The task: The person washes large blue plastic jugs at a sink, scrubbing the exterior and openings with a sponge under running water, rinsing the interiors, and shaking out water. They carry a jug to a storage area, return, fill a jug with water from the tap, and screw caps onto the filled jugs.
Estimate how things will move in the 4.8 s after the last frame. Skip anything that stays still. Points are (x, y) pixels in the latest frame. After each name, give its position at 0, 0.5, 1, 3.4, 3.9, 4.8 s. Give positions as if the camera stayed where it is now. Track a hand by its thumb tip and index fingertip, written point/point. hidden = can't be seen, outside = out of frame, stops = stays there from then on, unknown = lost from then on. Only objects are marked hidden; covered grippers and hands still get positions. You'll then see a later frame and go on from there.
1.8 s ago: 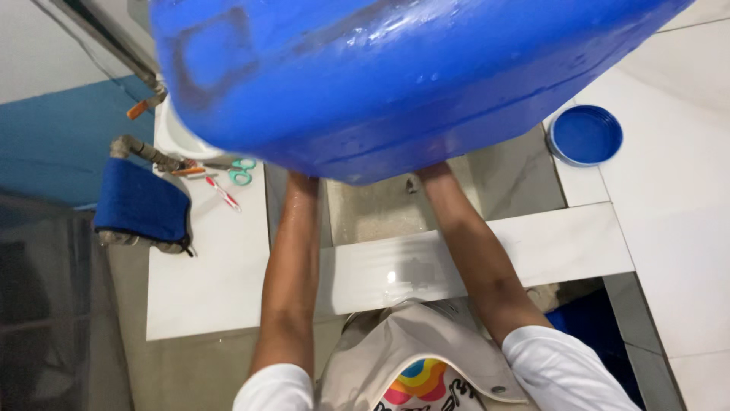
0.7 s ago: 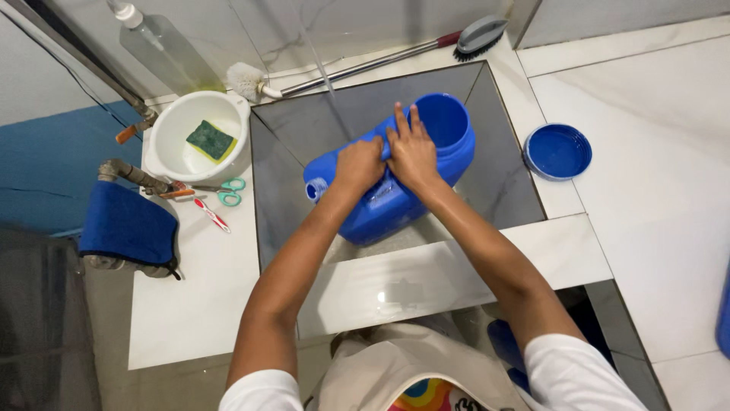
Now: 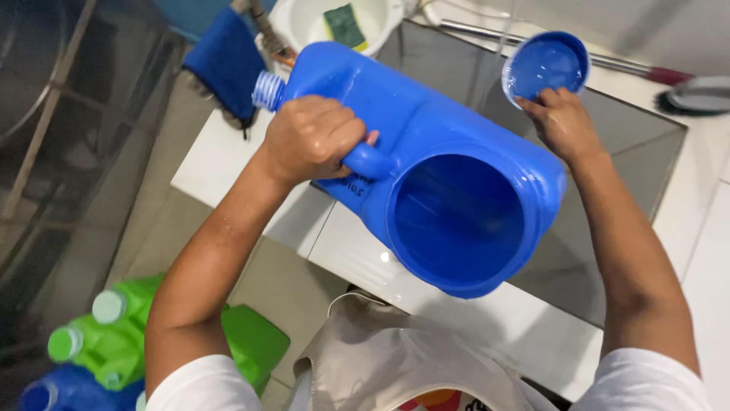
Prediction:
large blue plastic jug with black lettering: (416, 166) (414, 140) (372, 149) outside outside outside
blue jug cap: (546, 69) (504, 44) (489, 42) hidden hidden hidden
left hand: (374, 136)/(342, 142) (352, 93)/(325, 98) (274, 94)/(250, 101) outside outside (517, 116)/(503, 103)
right hand: (536, 130)/(517, 117) (492, 93)/(485, 77) (479, 61)/(480, 40) (723, 263)/outside (483, 163)/(498, 134) (577, 360)/(594, 348)

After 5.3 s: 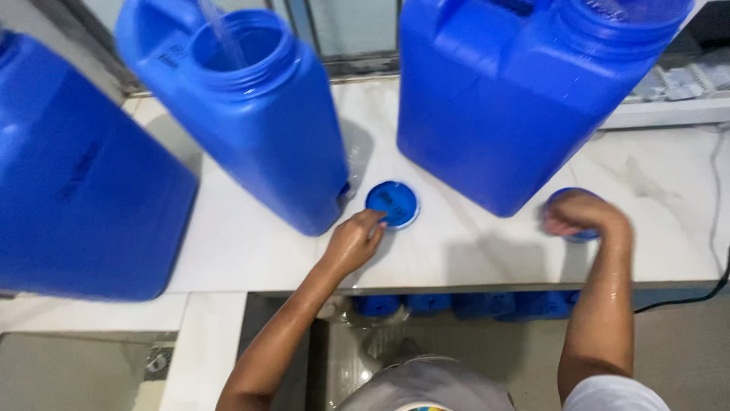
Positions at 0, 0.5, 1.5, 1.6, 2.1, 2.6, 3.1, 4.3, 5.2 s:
blue jug cap with white seal band: (573, 215) (565, 224) (549, 230) (549, 228) (547, 240) (603, 176) (637, 144) outside (594, 9)
translucent inner lid: hidden (564, 224) (552, 231) (552, 229) (540, 235) outside outside (575, 7) hidden
left hand: (380, 229)/(381, 218) (538, 266)/(553, 248) (560, 218)/(544, 202) (559, 214)/(544, 201) (542, 208)/(531, 215) (589, 52)/(599, 34) (551, 38)/(557, 29) (606, 43)/(560, 34) (572, 8)/outside
right hand: (523, 198)/(521, 209) (542, 95)/(531, 96) (571, 242)/(567, 231) (562, 254)/(559, 242) (565, 256)/(563, 251) (605, 162)/(605, 149) (650, 124)/(645, 110) outside outside

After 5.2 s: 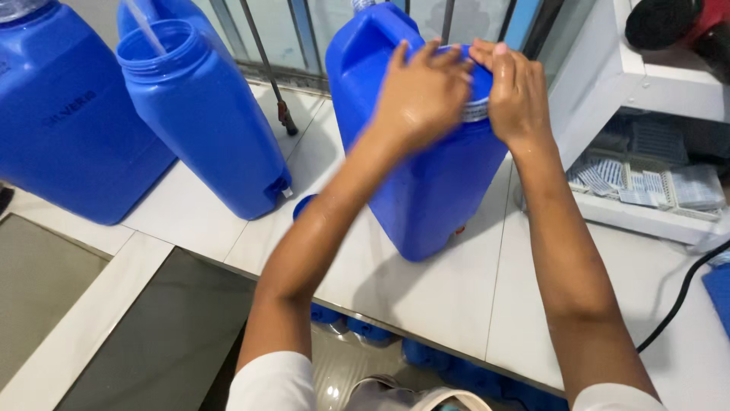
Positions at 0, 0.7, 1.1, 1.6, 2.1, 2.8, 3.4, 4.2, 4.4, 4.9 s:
blue jug cap with black writing: (303, 208) (303, 208) (303, 208) (303, 208) (303, 208) (214, 219) (285, 229) (301, 221) (298, 217) (317, 225)
blue jug cap with white seal band: (462, 82) (455, 84) (456, 82) (468, 74) (440, 101) stops
left hand: (467, 79)/(472, 58) (418, 55)/(397, 27) (442, 64)/(429, 44) (494, 113)/(480, 61) (347, 165)/(336, 148) (214, 232)/(221, 225) (293, 261)/(295, 255) (306, 238)/(315, 225) (325, 253)/(340, 239) (481, 264)/(496, 257)
right hand: (499, 50)/(471, 54) (514, 54)/(503, 54) (483, 64)/(479, 48) (495, 44)/(484, 27) (466, 156)/(475, 127) (283, 123)/(283, 120) (285, 125)/(284, 118) (304, 148)/(301, 123) (359, 187)/(353, 176) (602, 187)/(606, 175)

